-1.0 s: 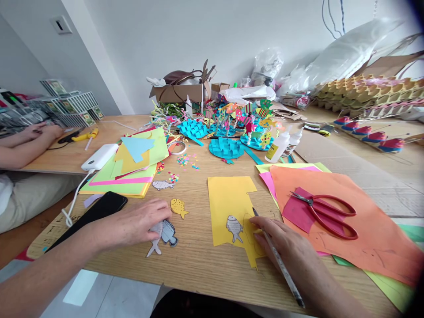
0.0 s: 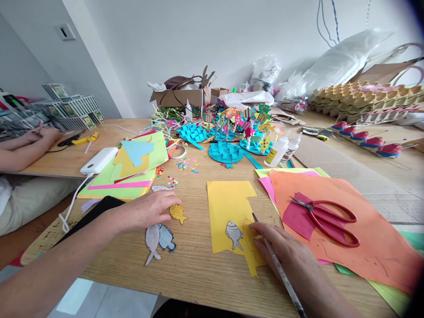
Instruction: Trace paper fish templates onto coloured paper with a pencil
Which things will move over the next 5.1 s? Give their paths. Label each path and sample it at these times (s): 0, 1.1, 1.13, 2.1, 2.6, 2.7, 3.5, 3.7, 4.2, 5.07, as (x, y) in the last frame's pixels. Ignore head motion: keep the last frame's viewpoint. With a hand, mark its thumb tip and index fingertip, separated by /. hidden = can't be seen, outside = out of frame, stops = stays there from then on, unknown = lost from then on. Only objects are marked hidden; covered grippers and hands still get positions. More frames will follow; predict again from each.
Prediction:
yellow spotted paper fish: (177, 213) (196, 214) (197, 214) (219, 232) (220, 233) (220, 233) (222, 233) (221, 232) (219, 233) (218, 235)
left hand: (168, 214)/(179, 210) (198, 210)/(196, 210) (199, 211)/(198, 211) (214, 232)/(216, 229) unknown

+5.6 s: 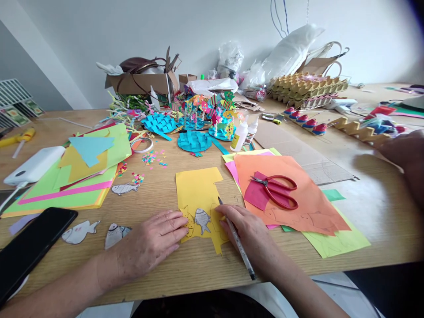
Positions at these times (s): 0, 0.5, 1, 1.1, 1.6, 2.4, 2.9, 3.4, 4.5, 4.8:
clear pen with black tip: (236, 237) (241, 232) (219, 235) (220, 234) (219, 232) (218, 231) (219, 230) (218, 230) (221, 223) (226, 216)
left hand: (177, 238)/(194, 234) (175, 239)/(194, 231) (177, 239)/(191, 233) (177, 238)/(190, 233) (179, 238)/(192, 233) (177, 237)/(191, 233) (178, 236)/(192, 233) (178, 235)/(192, 232) (187, 232)/(193, 235) (188, 232)/(194, 234)
right hand: (225, 218)/(214, 214) (226, 218)/(217, 209) (207, 227)/(198, 219) (207, 226)/(198, 219) (206, 222)/(197, 216) (207, 220)/(197, 216) (206, 221)/(198, 216) (207, 219)/(196, 213) (211, 212)/(200, 209) (213, 211)/(204, 200)

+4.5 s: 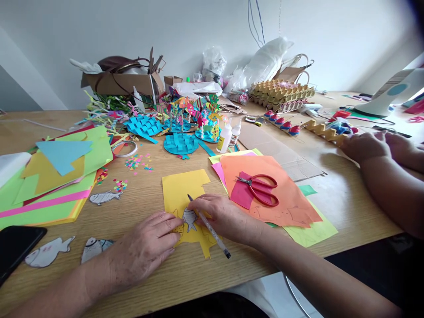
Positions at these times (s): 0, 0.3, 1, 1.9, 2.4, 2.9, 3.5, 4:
clear pen with black tip: (209, 226) (214, 219) (206, 226) (202, 220) (200, 220) (201, 220) (201, 220) (231, 204)
left hand: (174, 239)/(181, 242) (175, 239)/(182, 240) (174, 241)/(185, 236) (170, 238)/(182, 237) (166, 243)/(181, 239) stops
right hand: (199, 216)/(188, 213) (201, 214)/(191, 204) (195, 217)/(186, 214) (193, 215)/(181, 213) (195, 213)/(179, 214) (195, 213)/(180, 214) (195, 212)/(180, 213) (209, 196)/(204, 199)

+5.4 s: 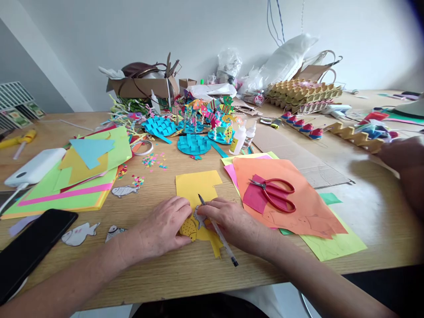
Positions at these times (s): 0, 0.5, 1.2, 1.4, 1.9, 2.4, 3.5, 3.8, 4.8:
clear pen with black tip: (217, 230) (218, 229) (219, 230) (218, 230) (220, 230) (217, 230) (233, 242) stops
yellow spotted paper fish: (188, 227) (177, 223) (146, 203) (127, 208) (125, 214) stops
small grey striped paper fish: (200, 217) (200, 217) (199, 216) (198, 216) (198, 217) (198, 218) (197, 226) (196, 228) (193, 225)
left hand: (185, 234)/(188, 223) (173, 229)/(183, 219) (148, 195)/(156, 195) (130, 200)/(137, 199) (92, 238)/(115, 229) (100, 247)/(114, 239) (194, 232)/(196, 225) (194, 234)/(198, 224) (191, 228)/(188, 226)
right hand: (211, 220)/(199, 219) (211, 220)/(198, 219) (209, 220)/(198, 220) (209, 217)/(198, 221) (212, 220)/(198, 219) (208, 220)/(198, 221) (222, 223)/(209, 223) stops

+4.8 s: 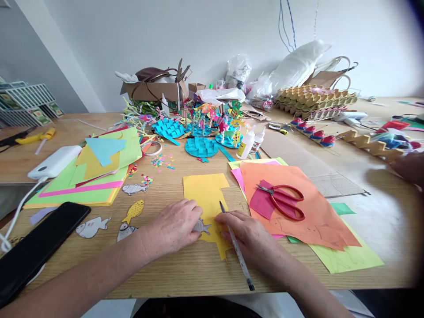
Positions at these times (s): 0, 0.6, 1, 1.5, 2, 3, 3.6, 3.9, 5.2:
clear pen with black tip: (236, 245) (236, 244) (236, 243) (236, 243) (237, 242) (236, 240) (236, 240) (236, 239) (237, 236)
small grey striped paper fish: (199, 226) (197, 228) (168, 226) (159, 223) stops
white paper fish with pink markings: (91, 227) (91, 227) (91, 227) (92, 227) (90, 223) (204, 221) stops
left hand: (196, 229)/(194, 227) (191, 230)/(195, 229) (163, 228)/(170, 227) (81, 231)/(100, 222) (87, 224)/(86, 224) (197, 222)/(201, 225) (194, 226)/(203, 228) (193, 224)/(202, 227) (191, 237)/(208, 227)

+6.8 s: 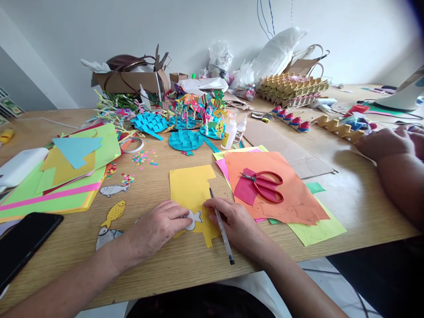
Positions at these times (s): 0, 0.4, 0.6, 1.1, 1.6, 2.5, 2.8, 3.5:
left hand: (188, 224)/(193, 226) (187, 223)/(193, 224) (188, 222)/(193, 223) (182, 216)/(192, 224) (179, 211)/(192, 221) (189, 226)/(191, 226) stops

